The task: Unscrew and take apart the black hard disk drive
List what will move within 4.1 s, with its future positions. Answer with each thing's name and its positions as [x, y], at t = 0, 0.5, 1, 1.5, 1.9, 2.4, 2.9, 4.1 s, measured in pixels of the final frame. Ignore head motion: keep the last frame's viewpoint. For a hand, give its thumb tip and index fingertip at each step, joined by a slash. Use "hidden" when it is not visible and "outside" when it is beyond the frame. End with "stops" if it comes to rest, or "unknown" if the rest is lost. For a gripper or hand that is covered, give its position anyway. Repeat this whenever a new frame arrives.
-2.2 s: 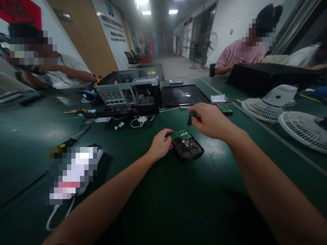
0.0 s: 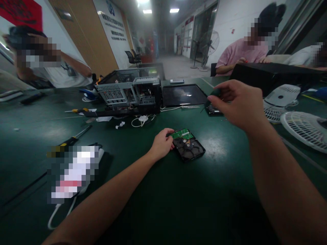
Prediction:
screwdriver with dark green handle: [211, 99] [229, 112] [230, 120] [228, 122] [224, 122] [205, 125] [194, 131] [187, 138]
left hand: [172, 137]/[175, 131] [175, 136]/[174, 132] [177, 134]/[176, 130] [186, 160]/[188, 131] [187, 156]/[185, 132] stops
right hand: [211, 97]/[214, 87] [227, 112]/[229, 110] [227, 119]/[228, 118] [225, 121]/[225, 121] [221, 121]/[224, 122] [200, 124]/[199, 124] [190, 132]/[190, 132] [190, 135]/[185, 135]

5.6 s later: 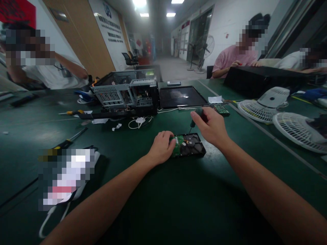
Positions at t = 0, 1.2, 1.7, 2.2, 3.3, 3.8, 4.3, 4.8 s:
black hard disk drive with green circuit board: [188, 145] [186, 146] [183, 146] [181, 145] [181, 144] [182, 143] [181, 143] [180, 141]
screwdriver with dark green handle: [194, 122] [188, 123] [184, 125] [181, 128] [182, 127] [184, 127] [183, 127] [184, 125]
left hand: [176, 139]/[175, 136] [177, 142]/[176, 135] [177, 148]/[172, 136] [183, 151]/[167, 131] [187, 148]/[171, 130] [181, 140]/[174, 131] [174, 155]/[179, 149] [184, 154]/[185, 146]
right hand: [193, 113]/[196, 119] [184, 122]/[187, 123] [180, 126]/[181, 126] [177, 129]/[177, 129] [178, 129]/[178, 130] [179, 128]/[180, 130] [179, 128]/[180, 129] [179, 126]/[181, 126]

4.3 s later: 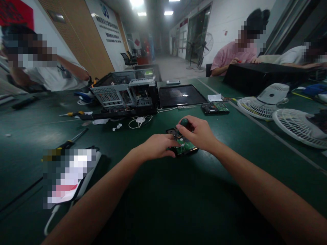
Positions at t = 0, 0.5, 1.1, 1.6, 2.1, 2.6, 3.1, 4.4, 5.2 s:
screwdriver with dark green handle: [183, 125] [184, 123] [181, 123] [177, 122] stops
left hand: [175, 154]/[179, 147] [185, 152]/[185, 144] [185, 122]/[182, 112] [185, 122]/[184, 119] [184, 124]/[187, 118] [181, 123]/[186, 117] [180, 123]/[184, 115] [182, 125]/[180, 117] [180, 124]/[180, 115]
right hand: [178, 126]/[180, 127] [179, 125]/[180, 125] [181, 126]/[180, 122] [186, 127]/[186, 122] [190, 140]/[192, 130] [191, 140]/[191, 132] stops

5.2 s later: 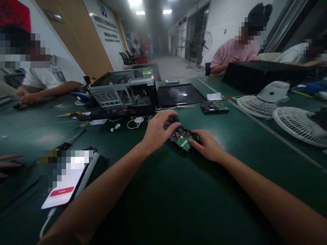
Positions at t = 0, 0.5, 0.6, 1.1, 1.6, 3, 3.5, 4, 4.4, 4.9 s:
right hand: [191, 140]/[190, 133] [191, 140]/[191, 133] [191, 140]/[190, 137] [190, 156]/[189, 141] [186, 151]/[186, 137] stops

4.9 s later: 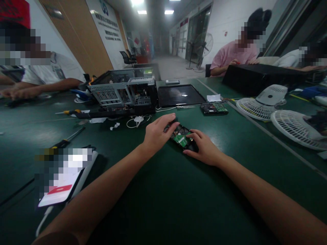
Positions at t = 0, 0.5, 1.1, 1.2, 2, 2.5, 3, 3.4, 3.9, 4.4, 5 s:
left hand: [177, 123]/[177, 117] [176, 123]/[176, 114] [176, 123]/[177, 111] [178, 124]/[177, 112] [170, 119]/[177, 109] [174, 119]/[177, 110] [173, 120]/[178, 113] [173, 120]/[177, 114] [178, 123]/[174, 115] [172, 119]/[174, 113] [173, 119]/[174, 115]

